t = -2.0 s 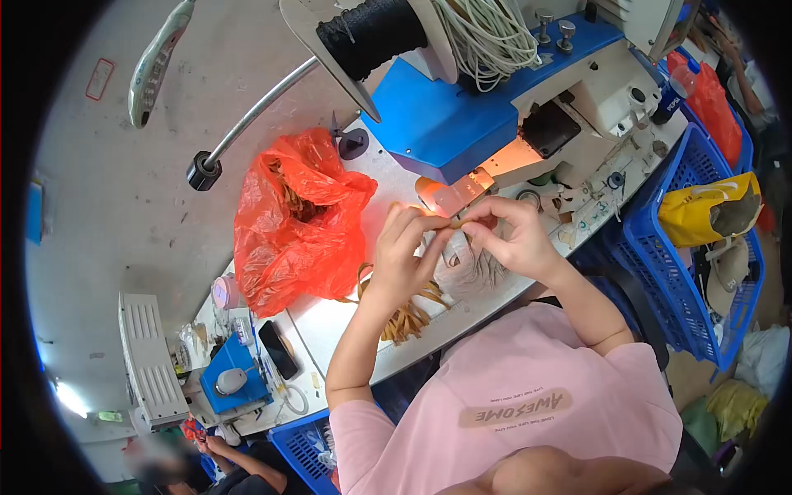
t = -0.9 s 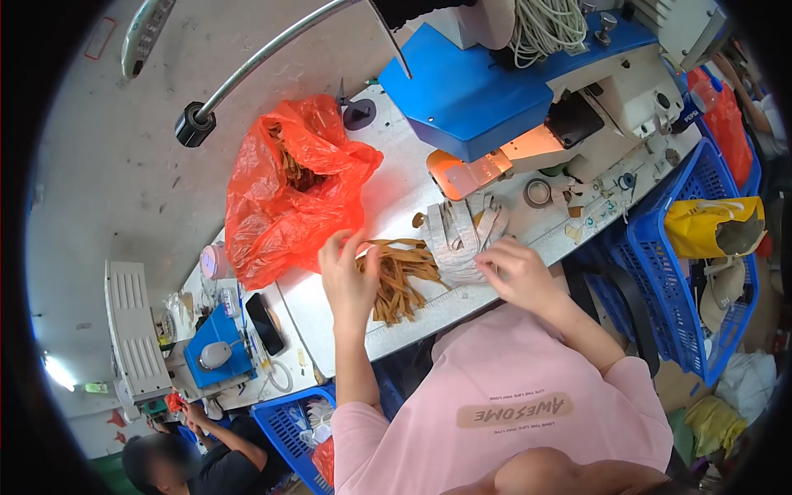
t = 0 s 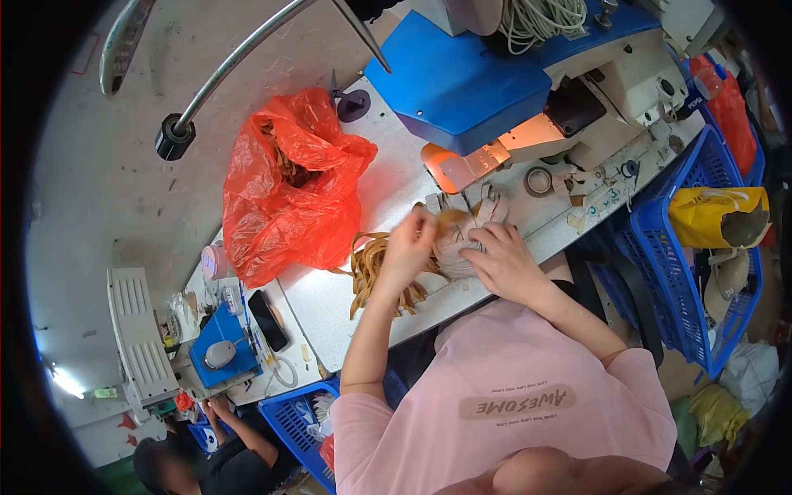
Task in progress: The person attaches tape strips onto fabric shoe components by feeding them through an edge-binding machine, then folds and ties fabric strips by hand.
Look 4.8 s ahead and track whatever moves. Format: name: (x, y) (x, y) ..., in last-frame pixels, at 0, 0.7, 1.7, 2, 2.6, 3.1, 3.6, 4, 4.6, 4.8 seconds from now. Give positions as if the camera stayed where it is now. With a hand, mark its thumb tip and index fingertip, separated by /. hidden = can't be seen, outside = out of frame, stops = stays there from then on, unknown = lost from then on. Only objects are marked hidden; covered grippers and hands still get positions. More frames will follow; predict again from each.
tan fabric strip with white backing: (448, 220) (349, 186) (388, 177) (317, 191) (466, 227) (502, 194) (485, 174) (480, 170) (485, 163) (482, 162)
left hand: (432, 219)/(431, 222) (313, 164)/(315, 158) (326, 199)/(328, 194) (267, 215)/(265, 209) (505, 276)/(523, 269) (476, 212)/(482, 179) (473, 199)/(477, 165) (467, 193)/(472, 158) (469, 185)/(466, 154) (468, 186)/(465, 156)
right hand: (478, 263)/(468, 254) (474, 258)/(465, 248) (429, 217)/(415, 201) (443, 215)/(436, 207) (480, 232)/(479, 234) (508, 200)/(492, 171) (498, 178)/(485, 157) (493, 170)/(485, 155) (492, 165)/(491, 158) (495, 165)/(509, 169)

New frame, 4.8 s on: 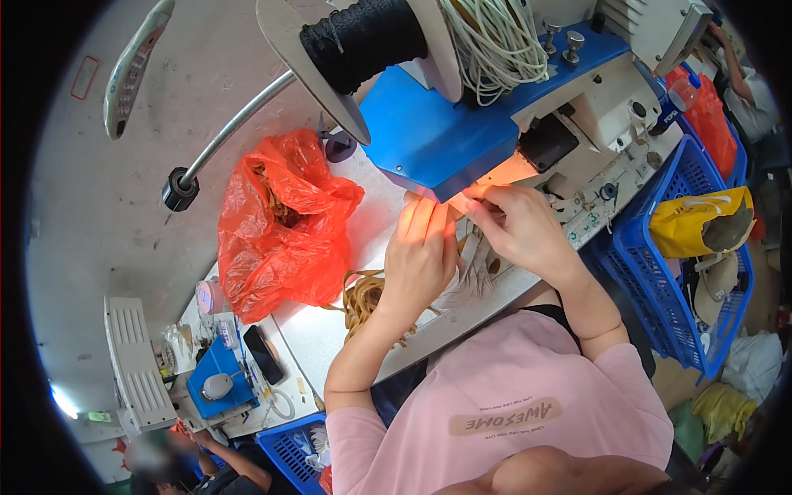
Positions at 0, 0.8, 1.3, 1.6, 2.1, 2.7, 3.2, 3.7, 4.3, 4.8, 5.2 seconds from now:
tan fabric strip with white backing: (460, 204) (457, 204) (456, 202) (461, 203) (464, 205) (457, 204) (452, 201) (432, 205) (422, 197) (521, 287) (456, 214)
left hand: (448, 227)/(444, 199) (445, 223)/(440, 198) (447, 222)/(442, 196) (447, 222)/(443, 198) (449, 222)/(446, 198) (449, 222)/(445, 201) (449, 220)/(445, 197) (420, 180)/(423, 171) (397, 180)/(401, 171) (463, 255)/(463, 241) (445, 232)/(447, 208)
right hand: (472, 207)/(486, 209) (471, 199)/(467, 191) (464, 203)/(467, 187) (481, 195)/(474, 191) (475, 189)/(466, 184) (468, 208)/(464, 194) (464, 212)/(461, 194) (464, 220)/(455, 201) (458, 226)/(461, 213) (471, 207)/(467, 209) (466, 215)/(457, 201)

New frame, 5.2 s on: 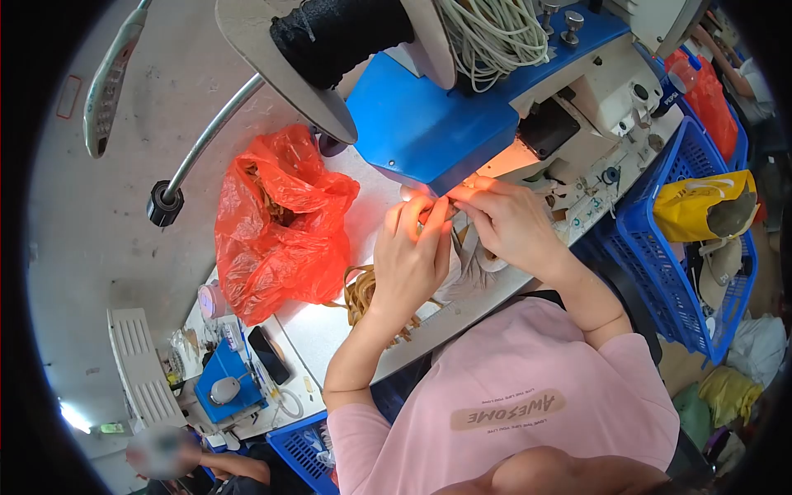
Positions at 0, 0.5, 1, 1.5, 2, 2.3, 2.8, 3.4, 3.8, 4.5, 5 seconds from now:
left hand: (445, 225)/(445, 201) (445, 221)/(444, 193) (446, 219)/(443, 189) (451, 221)/(444, 190) (426, 225)/(440, 193) (425, 225)/(439, 198) (439, 227)/(440, 199) (443, 226)/(441, 202) (450, 223)/(442, 192) (460, 224)/(440, 197) (456, 222)/(443, 191)
right hand: (465, 207)/(456, 193) (469, 197)/(458, 188) (466, 193)/(462, 183) (467, 191)/(461, 183) (463, 192)/(459, 183) (460, 203)/(458, 194) (461, 204)/(456, 195) (459, 204)/(456, 195) (461, 203)/(457, 189) (467, 197)/(459, 184) (468, 199)/(459, 183)

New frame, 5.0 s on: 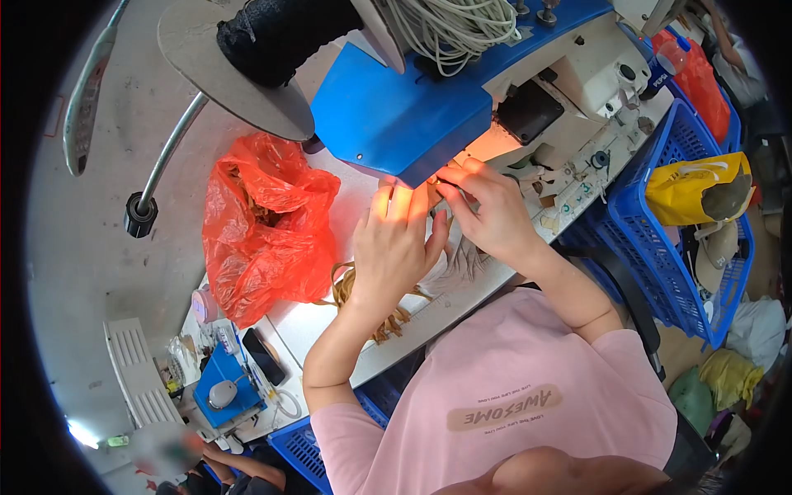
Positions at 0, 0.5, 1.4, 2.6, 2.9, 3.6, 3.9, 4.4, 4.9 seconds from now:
tan fabric strip with white backing: (428, 189) (405, 188) (358, 310) (346, 293) hidden hidden hidden hidden hidden
tan fabric strip with white backing: hidden hidden hidden hidden hidden (413, 254) (407, 244) (314, 242) (418, 217)
left hand: (436, 213)/(421, 183) (394, 169)/(399, 167) (309, 320)/(330, 326) (353, 297)/(340, 290) (416, 282)/(415, 269) (392, 270)/(385, 250) (397, 253)/(398, 245) (299, 254)/(301, 237) (457, 290)/(473, 280)
right hand: (447, 190)/(438, 174) (440, 203)/(431, 184) (405, 305)/(394, 298) (430, 272)/(420, 260) (442, 270)/(435, 259) (442, 266)/(441, 259) (445, 265)/(430, 256) (447, 261)/(431, 255) (435, 250)/(424, 247)

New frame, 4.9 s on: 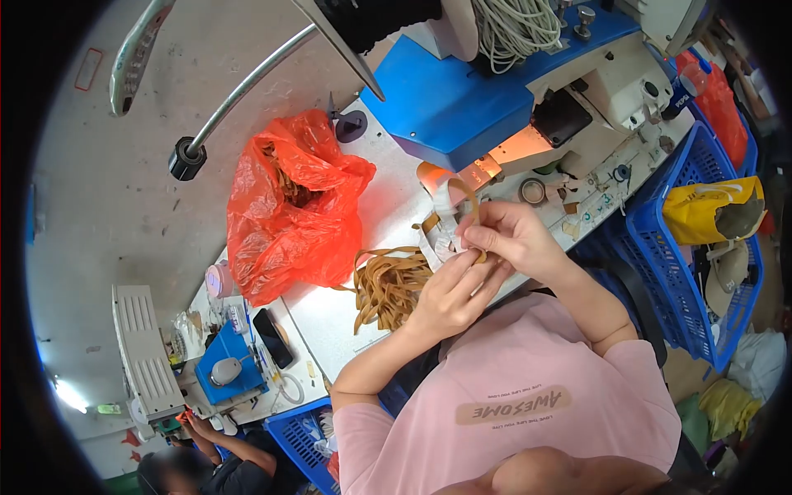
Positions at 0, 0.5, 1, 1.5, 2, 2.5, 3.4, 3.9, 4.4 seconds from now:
tan fabric strip with white backing: (453, 204) (482, 200) (479, 193) (481, 185) (474, 183) (470, 182) (484, 185) (477, 175) (476, 174)
left hand: (483, 279)/(500, 269) (452, 211)/(457, 186) (466, 208)/(473, 194) (468, 208)/(474, 182) (464, 207)/(468, 174) (465, 207)/(462, 173) stops
right hand: (468, 235)/(457, 233) (493, 235)/(489, 214) (493, 209)/(486, 181) (489, 191)/(479, 172) (485, 184)/(475, 168) (479, 178)/(476, 167) (512, 204)/(511, 192) (514, 184)/(501, 172) (492, 163)/(485, 157)

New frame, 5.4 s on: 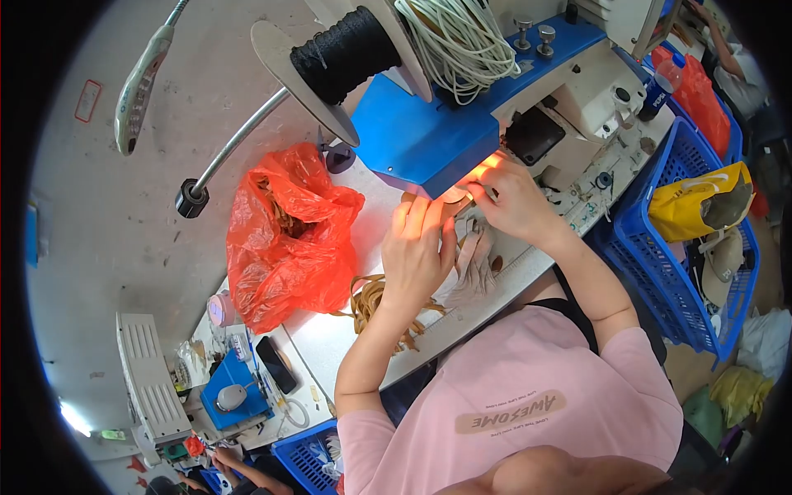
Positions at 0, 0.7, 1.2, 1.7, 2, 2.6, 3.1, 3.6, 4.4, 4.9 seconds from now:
tan fabric strip with white backing: (453, 196) (451, 196) (451, 198) (448, 198) (435, 203) (419, 201) (462, 234) (451, 217) (450, 212) (445, 210)
left hand: (449, 223)/(440, 195) (450, 221)/(441, 196) (448, 219)/(441, 198) (444, 218)/(440, 200) (427, 202)/(426, 192) (401, 176)/(406, 168) (468, 261)/(466, 255) (441, 233)/(444, 206) (442, 226)/(440, 197) (443, 225)/(439, 197)
right hand: (473, 185)/(464, 182) (463, 198)/(459, 189) (463, 204)/(458, 193) (459, 208)/(455, 193) (457, 220)/(448, 204) (458, 219)/(445, 199) (460, 215)/(456, 214) (462, 212)/(455, 200) (456, 203)/(457, 196) (454, 205)/(457, 191)

